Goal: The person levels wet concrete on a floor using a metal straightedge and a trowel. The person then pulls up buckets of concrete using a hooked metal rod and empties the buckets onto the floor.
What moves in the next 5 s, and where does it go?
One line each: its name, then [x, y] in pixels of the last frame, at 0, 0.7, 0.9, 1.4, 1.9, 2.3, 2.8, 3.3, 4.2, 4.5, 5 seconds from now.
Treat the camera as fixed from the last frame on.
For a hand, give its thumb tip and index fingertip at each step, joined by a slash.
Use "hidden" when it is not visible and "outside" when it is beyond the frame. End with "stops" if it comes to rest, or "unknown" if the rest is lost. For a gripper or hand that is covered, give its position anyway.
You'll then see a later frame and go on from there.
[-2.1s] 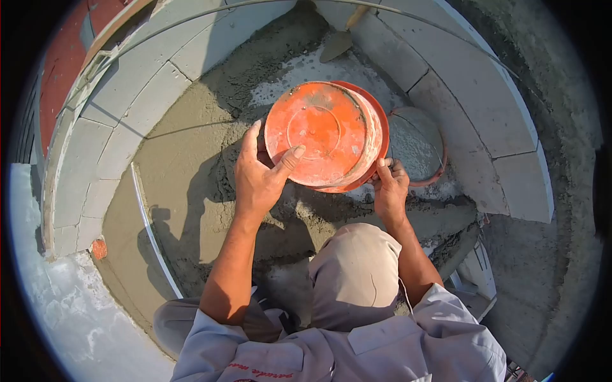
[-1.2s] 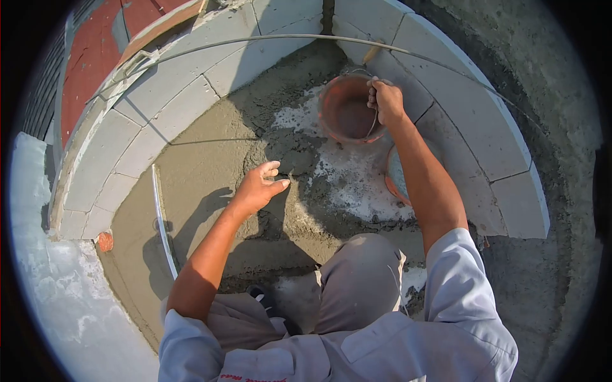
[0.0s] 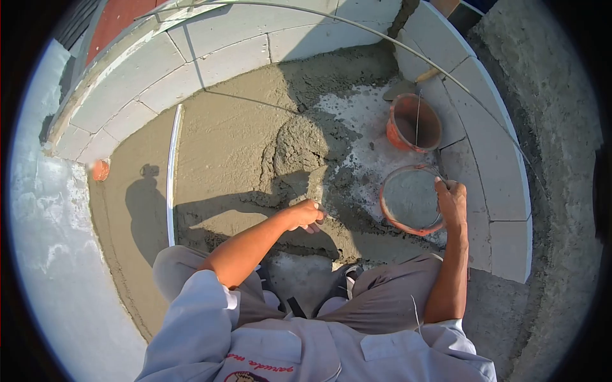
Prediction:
orange plastic bucket: [413, 123] [413, 123] [413, 123] [413, 123] [413, 123] [413, 123] [413, 123] [416, 127] [504, 338] outside outside
orange plastic bucket: [413, 200] [323, 137] [329, 115] [414, 124] [419, 188] [485, 159] [456, 125] [435, 121] [534, 341] hidden outside
left hand: [329, 215]/[325, 214] [280, 149]/[278, 148] [305, 118]/[283, 118] [398, 120]/[364, 85] [380, 168]/[368, 169] [425, 163]/[411, 144] [336, 203]/[338, 170] [297, 200]/[296, 169] [124, 142]/[150, 106] unknown
right hand: [437, 177]/[440, 194] [354, 112]/[359, 124] [366, 107]/[366, 117] [435, 136]/[433, 144] [421, 208]/[420, 215] [478, 200]/[475, 206] [422, 140]/[423, 136] [426, 144]/[423, 150] [479, 368]/[475, 367] outside outside

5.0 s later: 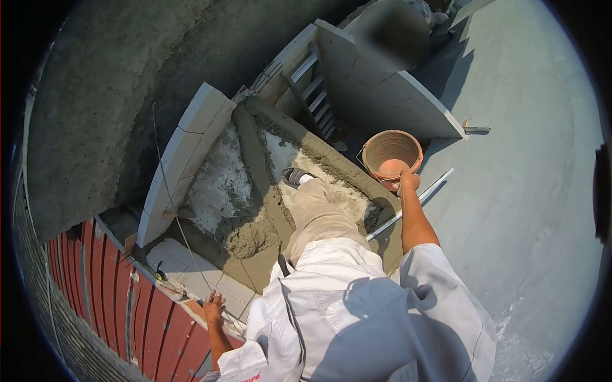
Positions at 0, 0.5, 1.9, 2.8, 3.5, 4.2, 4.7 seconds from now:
orange plastic bucket: [392, 164] [417, 139] hidden hidden hidden hidden hidden
orange plastic bucket: [392, 159] [416, 134] hidden hidden hidden hidden hidden
left hand: [218, 294]/[214, 291] [210, 291]/[205, 287] [255, 306]/[254, 303] [312, 310]/[316, 306] [325, 294]/[328, 289] [316, 300]/[320, 294] [340, 292]/[349, 287]
right hand: [403, 171]/[406, 173] [426, 144]/[442, 157] [357, 197]/[356, 190] [253, 174]/[252, 168] [234, 195]/[235, 191] [263, 242]/[261, 237] [246, 229]/[248, 225]

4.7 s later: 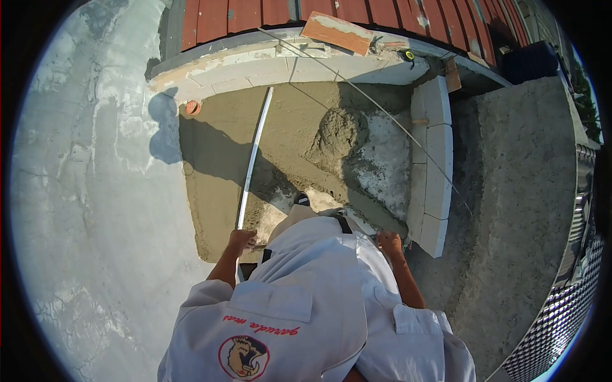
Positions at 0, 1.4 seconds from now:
left hand: [256, 229]/[253, 237] [275, 220]/[274, 222]
right hand: [377, 236]/[378, 240] [400, 250]/[398, 254]

